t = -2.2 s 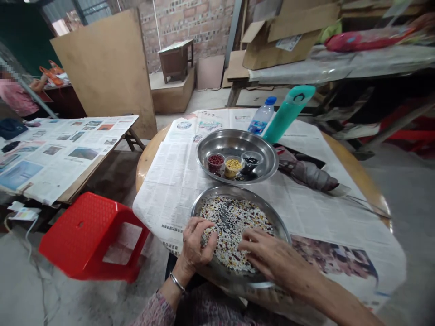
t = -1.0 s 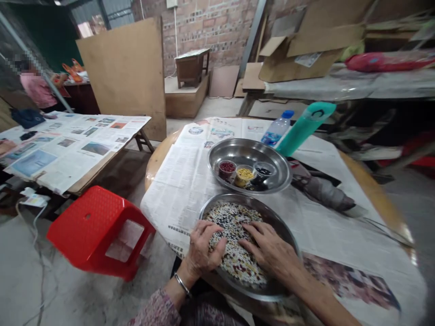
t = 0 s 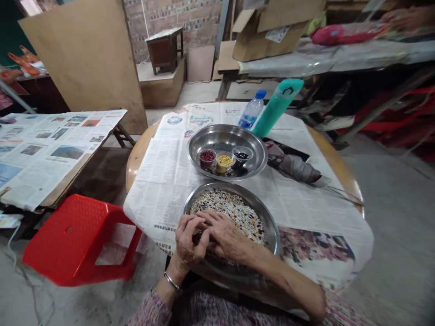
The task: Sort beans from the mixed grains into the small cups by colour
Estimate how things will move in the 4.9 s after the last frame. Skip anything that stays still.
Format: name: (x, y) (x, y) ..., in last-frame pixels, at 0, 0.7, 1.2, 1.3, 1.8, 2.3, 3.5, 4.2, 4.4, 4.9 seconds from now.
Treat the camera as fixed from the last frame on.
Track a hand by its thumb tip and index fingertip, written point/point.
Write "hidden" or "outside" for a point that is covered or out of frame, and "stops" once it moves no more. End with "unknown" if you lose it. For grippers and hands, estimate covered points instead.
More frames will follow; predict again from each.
left hand: (205, 230)/(206, 222) (217, 247)/(224, 236) (230, 222)/(230, 195) (232, 217)/(235, 201) (238, 259)/(250, 258) (214, 231)/(219, 231) (220, 240)/(225, 240) (233, 249)/(243, 244) (247, 234)/(249, 232) (225, 239)/(224, 238)
right hand: (207, 238)/(197, 227) (241, 235)/(233, 220) (259, 224)/(241, 207) (262, 225)/(245, 208) (261, 222)/(247, 209) (228, 227)/(216, 217) (234, 222)/(227, 226) (262, 228)/(253, 220) (265, 229)/(255, 217) (237, 227)/(235, 213)

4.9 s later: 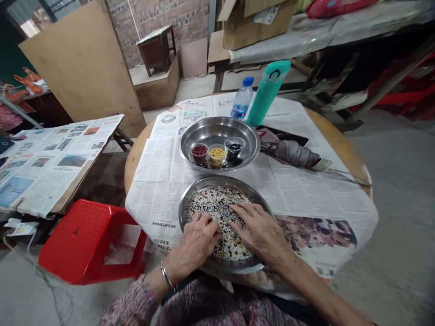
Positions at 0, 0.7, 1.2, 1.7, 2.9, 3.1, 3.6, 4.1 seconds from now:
left hand: (219, 232)/(218, 231) (213, 238)/(216, 239) (209, 240)/(215, 238) (205, 238)/(212, 235) (213, 245)/(209, 234) (212, 245)/(206, 233) (214, 243)/(209, 233) (214, 242)/(209, 232)
right hand: (231, 219)/(228, 206) (232, 237)/(227, 242) (223, 211)/(217, 205) (235, 232)/(233, 239) (212, 242)/(205, 241) (203, 220)/(199, 219) (224, 229)/(213, 223) (220, 223)/(216, 220)

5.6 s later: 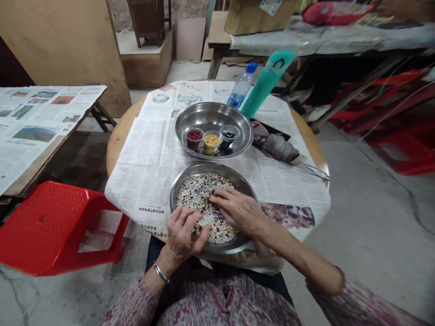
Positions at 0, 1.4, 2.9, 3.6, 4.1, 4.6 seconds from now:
left hand: (207, 226)/(205, 220) (205, 223)/(203, 216) (206, 224)/(209, 225) (209, 224)/(209, 220) (214, 214)/(221, 217) (226, 198)/(232, 198)
right hand: (220, 206)/(210, 204) (200, 206)/(194, 199) (229, 133)/(228, 135) (222, 193)/(216, 192) (240, 202)/(226, 191) (255, 199)/(245, 186)

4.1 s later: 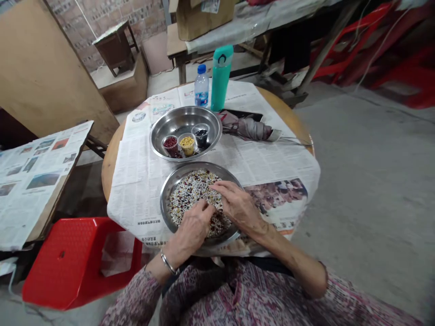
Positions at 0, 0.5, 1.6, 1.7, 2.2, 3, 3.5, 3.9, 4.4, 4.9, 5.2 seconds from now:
left hand: (205, 212)/(213, 213) (213, 194)/(219, 192) (206, 227)/(212, 215) (216, 219)/(221, 218) (204, 202)/(196, 186) (208, 201)/(213, 199) (212, 225)/(214, 216) (200, 194)/(198, 183) (221, 210)/(226, 204) (188, 214)/(192, 212) (184, 218)/(188, 216)
right hand: (223, 195)/(208, 188) (234, 188)/(222, 179) (231, 188)/(220, 180) (231, 189)/(220, 180) (230, 189)/(219, 181) (228, 189)/(219, 181) (227, 191)/(218, 182) (228, 190)/(219, 182) (229, 190)/(220, 182) (206, 199)/(205, 184) (204, 219)/(193, 217)

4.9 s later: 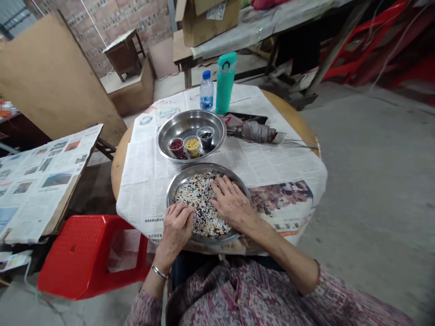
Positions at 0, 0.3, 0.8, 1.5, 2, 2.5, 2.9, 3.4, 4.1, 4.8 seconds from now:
small yellow bean: hidden hidden hidden hidden hidden hidden hidden hidden (198, 205) (193, 213)
left hand: (193, 212)/(197, 211) (189, 216)/(193, 214) (188, 217)/(192, 215) (186, 216)/(187, 211) (203, 228)/(199, 219) (219, 210)/(224, 210) (186, 198)/(192, 196) (195, 217)/(200, 216) (192, 223)/(196, 222) (197, 224)/(198, 224)
right hand: (211, 199)/(210, 185) (208, 218)/(198, 215) (208, 192)/(198, 192) (209, 201)/(205, 202) (212, 215)/(200, 213) (230, 192)/(218, 189) (225, 194)/(214, 189) (208, 218)/(202, 219) (199, 207)/(199, 209) (193, 216)/(201, 220)

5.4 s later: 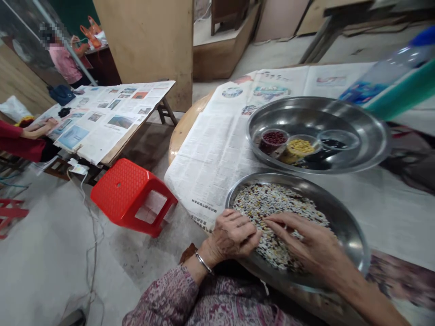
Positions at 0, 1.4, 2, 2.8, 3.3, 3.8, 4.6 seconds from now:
small yellow bean: (264, 219) (308, 137) hidden hidden hidden hidden hidden
left hand: (260, 233)/(251, 238) (256, 226)/(251, 236) (253, 223)/(259, 226) (254, 224)/(260, 221) (254, 224)/(261, 221) (262, 229)/(269, 228) (264, 201)/(277, 204)
right hand: (270, 224)/(264, 222) (308, 141)/(304, 147) (261, 190)/(257, 189) (281, 219)/(271, 215) (255, 231)/(249, 223) (277, 225)/(268, 215) (329, 237)/(315, 223)

